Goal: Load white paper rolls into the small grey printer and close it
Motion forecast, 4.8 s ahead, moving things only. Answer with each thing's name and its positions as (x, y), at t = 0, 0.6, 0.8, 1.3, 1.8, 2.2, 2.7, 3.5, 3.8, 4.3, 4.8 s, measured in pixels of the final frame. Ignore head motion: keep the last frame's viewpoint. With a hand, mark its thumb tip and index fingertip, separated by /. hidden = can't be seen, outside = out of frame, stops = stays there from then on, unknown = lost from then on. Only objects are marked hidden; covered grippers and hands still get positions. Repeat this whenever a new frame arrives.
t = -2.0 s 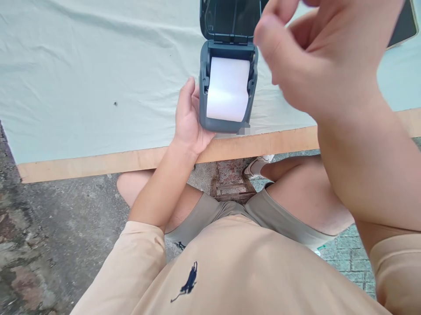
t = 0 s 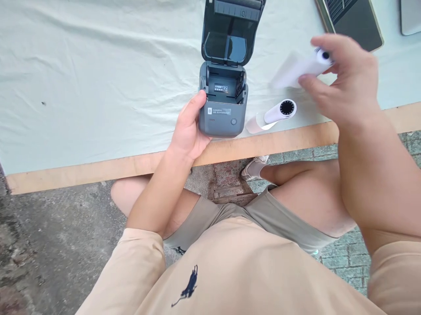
thick white paper roll with small core: (313, 65) (230, 77) (230, 78) (222, 88) (228, 92) (227, 118) (225, 121) (225, 125) (227, 126) (223, 126) (223, 90)
left hand: (197, 80)/(219, 95) (198, 85)/(218, 94) (201, 89)/(219, 93) (198, 79)/(217, 95) (221, 103)/(219, 96) (219, 98)/(220, 94) (194, 81)/(218, 97) (186, 81)/(220, 86) (194, 82)/(222, 92) (190, 78)/(215, 90) (189, 74)/(217, 88)
right hand: (295, 82)/(305, 45) (238, 93)/(213, 67) (242, 89)/(219, 62) (229, 99)/(226, 86) unknown

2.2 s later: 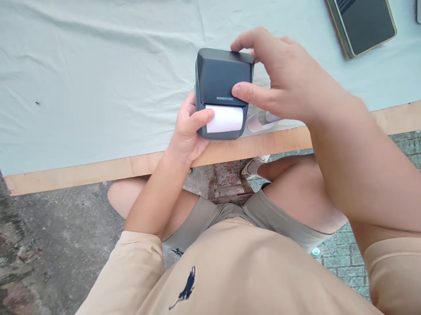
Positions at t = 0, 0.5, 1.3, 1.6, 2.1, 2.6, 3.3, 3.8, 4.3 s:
thick white paper roll with small core: (224, 118) (223, 120) (224, 124) (225, 126) (222, 125) (221, 87) (232, 93) (276, 71) (319, 50)
left hand: (217, 96)/(218, 91) (190, 77)/(217, 95) (182, 77)/(218, 83) (189, 79)/(221, 89) (186, 75)/(213, 87) (184, 70)/(215, 85) (212, 85)/(220, 89) (197, 76)/(214, 91) (195, 71)/(218, 87)
right hand: (234, 90)/(226, 62) (226, 101)/(224, 65) (239, 91)/(234, 59) (233, 101)/(230, 64) (232, 120)/(228, 50) (239, 53)/(238, 81) (246, 93)/(243, 87) unknown

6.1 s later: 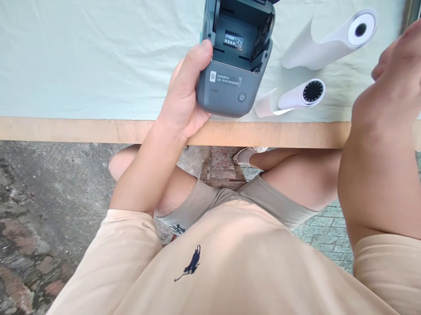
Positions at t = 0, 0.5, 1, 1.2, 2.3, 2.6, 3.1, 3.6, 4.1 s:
small grey printer: (233, 57) (236, 67) (234, 51) (232, 54) (229, 56) (225, 55) (232, 50) (239, 51) (242, 61)
thin white paper roll with wide black core: (301, 95) (301, 95) (301, 95) (301, 95) (265, 26) (254, 32) (239, 49) (231, 98) (227, 110)
left hand: (184, 7)/(227, 31) (209, 11)/(247, 51) (200, 17)/(230, 46) (199, 20)/(228, 42) (216, 22)/(227, 43) (212, 27)/(225, 46) (222, 41)/(224, 45) (225, 68)/(225, 51) (211, 32)/(230, 40)

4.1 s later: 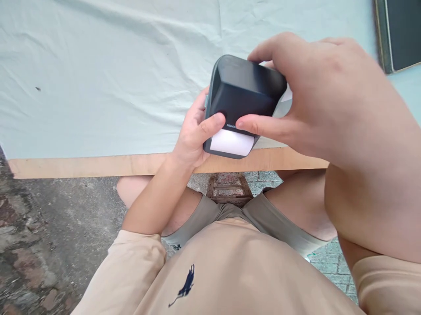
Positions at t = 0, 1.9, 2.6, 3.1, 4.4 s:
small grey printer: (242, 105) (231, 102) (230, 104) (231, 104) (238, 110)
thin white paper roll with wide black core: (232, 143) (324, 109) (298, 128) stops
thick white paper roll with small core: (320, 82) (320, 82) (327, 75) (294, 133) (240, 100)
left hand: (216, 96)/(230, 91) (196, 75)/(227, 94) (198, 81)/(228, 89) (203, 83)/(228, 97) (232, 121)/(226, 98)
right hand: (234, 117)/(244, 75) (304, 130)/(308, 109) (304, 98)/(321, 60) (261, 157)/(278, 113) unknown

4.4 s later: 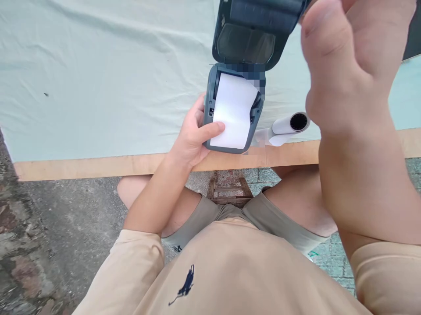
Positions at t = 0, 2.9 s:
thick white paper roll with small core: (236, 98) (245, 99)
left hand: (228, 117)/(223, 97) (227, 108)/(233, 97)

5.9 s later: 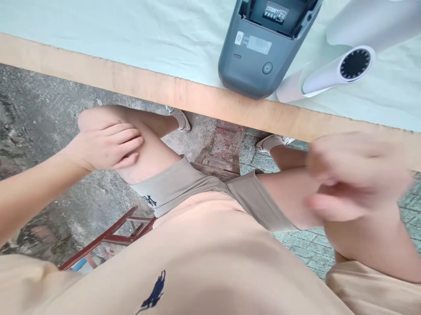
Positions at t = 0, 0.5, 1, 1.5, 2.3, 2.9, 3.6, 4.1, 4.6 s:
left hand: (139, 155)/(144, 149) (133, 158)/(146, 147) (134, 146)/(143, 135) (137, 146)/(145, 135) (141, 147)/(148, 137) (143, 147)/(151, 138) (145, 146)/(151, 136) (143, 147)/(151, 137) (141, 147)/(149, 136)
right hand: (288, 191)/(315, 183) (241, 197)/(246, 186) (233, 196)/(235, 184) (231, 197)/(234, 185) (227, 188)/(231, 180) (223, 161)/(219, 161) (222, 170)/(218, 173) (235, 158)/(220, 166) unknown

